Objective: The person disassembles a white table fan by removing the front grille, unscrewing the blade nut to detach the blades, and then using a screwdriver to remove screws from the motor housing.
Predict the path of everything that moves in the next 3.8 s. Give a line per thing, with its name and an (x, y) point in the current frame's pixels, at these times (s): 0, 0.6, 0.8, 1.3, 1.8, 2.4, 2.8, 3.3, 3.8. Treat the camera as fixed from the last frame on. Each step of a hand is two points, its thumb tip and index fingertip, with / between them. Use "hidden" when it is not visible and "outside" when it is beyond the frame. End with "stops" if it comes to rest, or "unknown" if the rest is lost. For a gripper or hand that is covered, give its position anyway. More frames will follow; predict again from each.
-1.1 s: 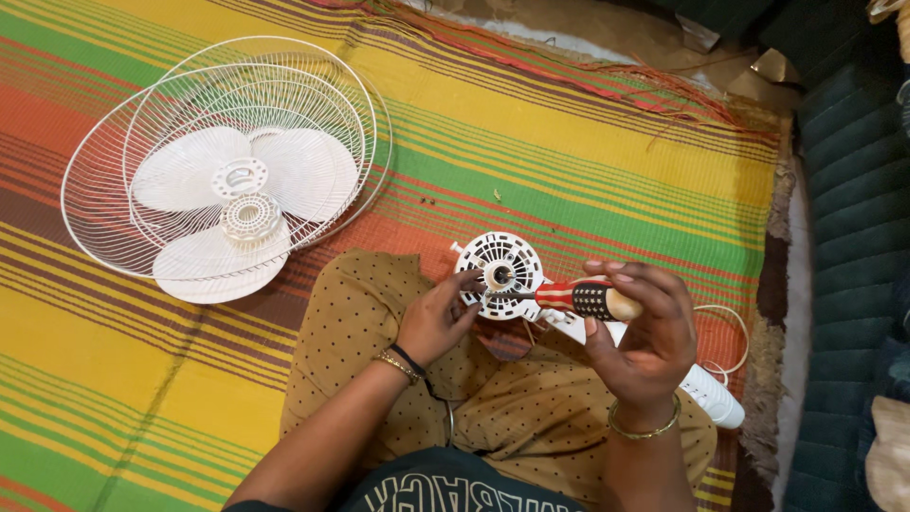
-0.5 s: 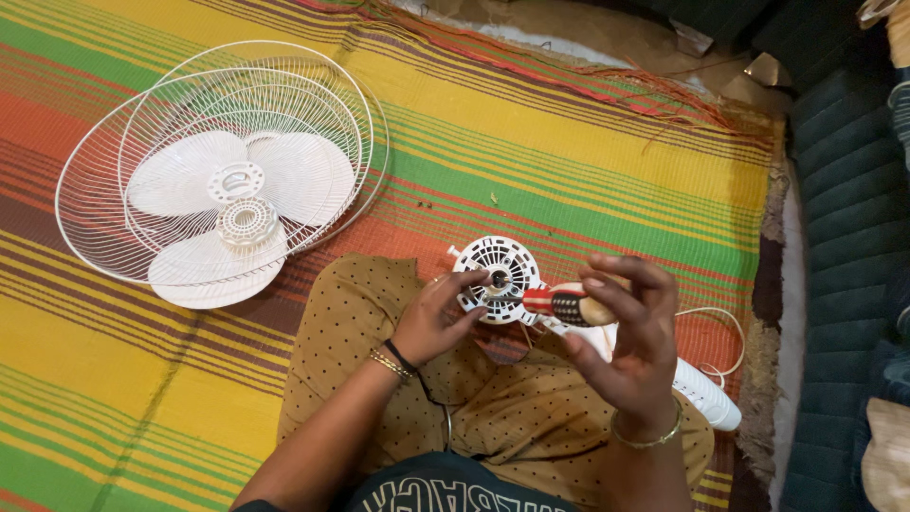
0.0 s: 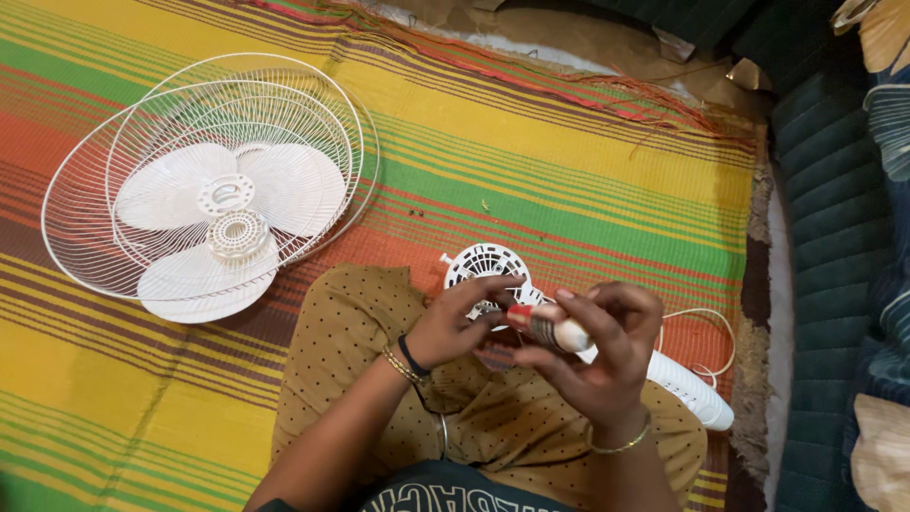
red, white and black screwdriver: (535, 321) (535, 308) (535, 312) (561, 302) (607, 293) (589, 285) (576, 288) (570, 294) (541, 268)
small dark screw: hidden hidden hidden hidden (484, 283) hidden hidden hidden (436, 213)
left hand: (496, 319)/(521, 277) (498, 315)/(515, 260) (494, 314)/(509, 253) (473, 282)/(467, 231) (475, 284)/(480, 250) (429, 211)/(427, 201) (429, 217)/(424, 207) (433, 211)/(431, 197) (485, 263)/(493, 249)
right hand: (523, 346)/(561, 295) (527, 335)/(579, 278) (514, 338)/(567, 274) (543, 324)/(598, 272) (602, 309)/(666, 272) (580, 306)/(643, 267) (564, 311)/(628, 264) (558, 315)/(624, 264) (530, 286)/(577, 244)

